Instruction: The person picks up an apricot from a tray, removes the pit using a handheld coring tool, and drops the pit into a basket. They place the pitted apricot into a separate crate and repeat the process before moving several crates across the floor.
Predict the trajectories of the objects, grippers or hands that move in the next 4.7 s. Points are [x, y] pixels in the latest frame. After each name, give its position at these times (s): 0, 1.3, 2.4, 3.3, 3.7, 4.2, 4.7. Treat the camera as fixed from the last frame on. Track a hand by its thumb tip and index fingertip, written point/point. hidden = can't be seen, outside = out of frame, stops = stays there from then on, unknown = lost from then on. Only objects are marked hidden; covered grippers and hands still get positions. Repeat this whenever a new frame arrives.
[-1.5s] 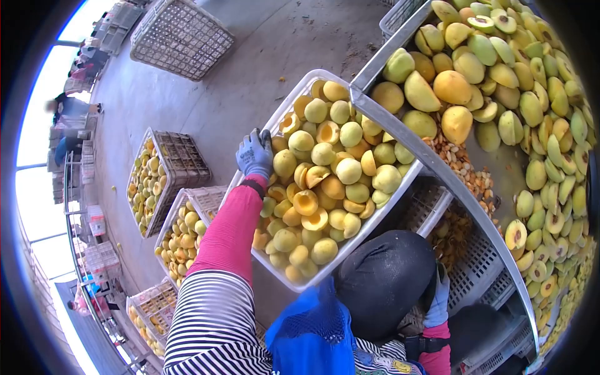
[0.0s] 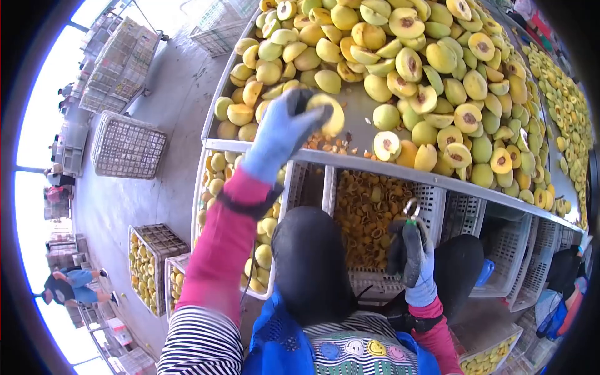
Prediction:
apricot half: [325, 114] [368, 256] hidden hidden hidden hidden hidden
green-handled coring tool: [411, 217] [357, 281] [370, 212] [372, 214] [372, 212] [358, 124] [344, 135]
white crate of pitted apricots: [239, 220] [239, 220] [239, 220] [239, 220] [239, 220] [239, 217] [226, 246]
left hand: [326, 110]/[320, 103] [362, 240]/[371, 239] [262, 158]/[253, 147] [226, 169]/[213, 159] [234, 183]/[223, 173] [258, 276]/[271, 280] [256, 273]/[264, 284]
right hand: [408, 226]/[394, 230] [369, 272]/[365, 299] [373, 213]/[362, 229] [372, 217]/[364, 230] [370, 219]/[364, 229] [350, 134]/[361, 113] [343, 143]/[349, 124]

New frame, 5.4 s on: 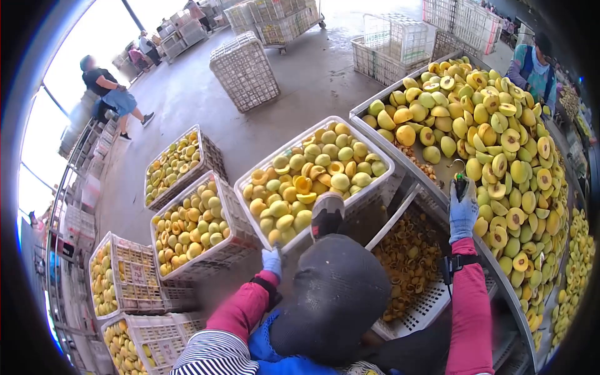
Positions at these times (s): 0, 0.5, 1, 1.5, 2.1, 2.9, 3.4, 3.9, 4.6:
green-handled coring tool: [459, 180] [458, 180] [453, 178] [453, 178] [441, 256] hidden hidden [406, 155] [384, 151]
white crate of pitted apricots: [314, 186] [285, 119] stops
left hand: [274, 239]/[273, 246] [256, 257]/[260, 253] [241, 306]/[241, 298] [243, 298]/[241, 298] [375, 252]/[374, 249] [447, 307]/[445, 302] [411, 238]/[413, 231] [401, 225]/[399, 222] [272, 148]/[272, 153]
right hand: [453, 183]/[463, 179] [454, 184]/[463, 181] [451, 185]/[460, 181] [450, 182]/[461, 181] [433, 260]/[437, 251] [432, 303]/[431, 297] [417, 301]/[410, 293] [400, 164]/[405, 153] [376, 152]/[393, 154]

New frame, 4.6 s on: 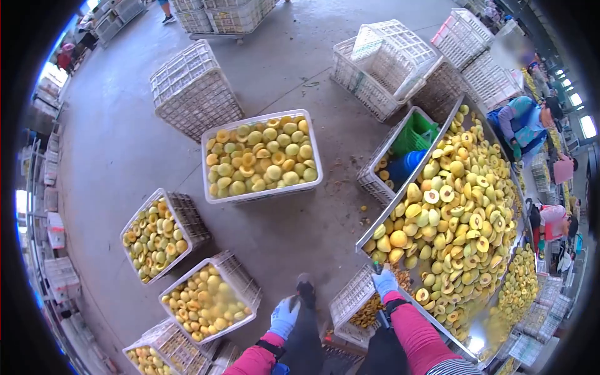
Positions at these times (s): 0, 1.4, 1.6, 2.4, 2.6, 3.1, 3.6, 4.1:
green-handled coring tool: [377, 268] hidden hidden [335, 358] outside outside hidden hidden
empty white crate with green stripe: [394, 56] hidden [378, 61] [335, 73] [306, 108] [287, 145] [313, 160] [305, 210]

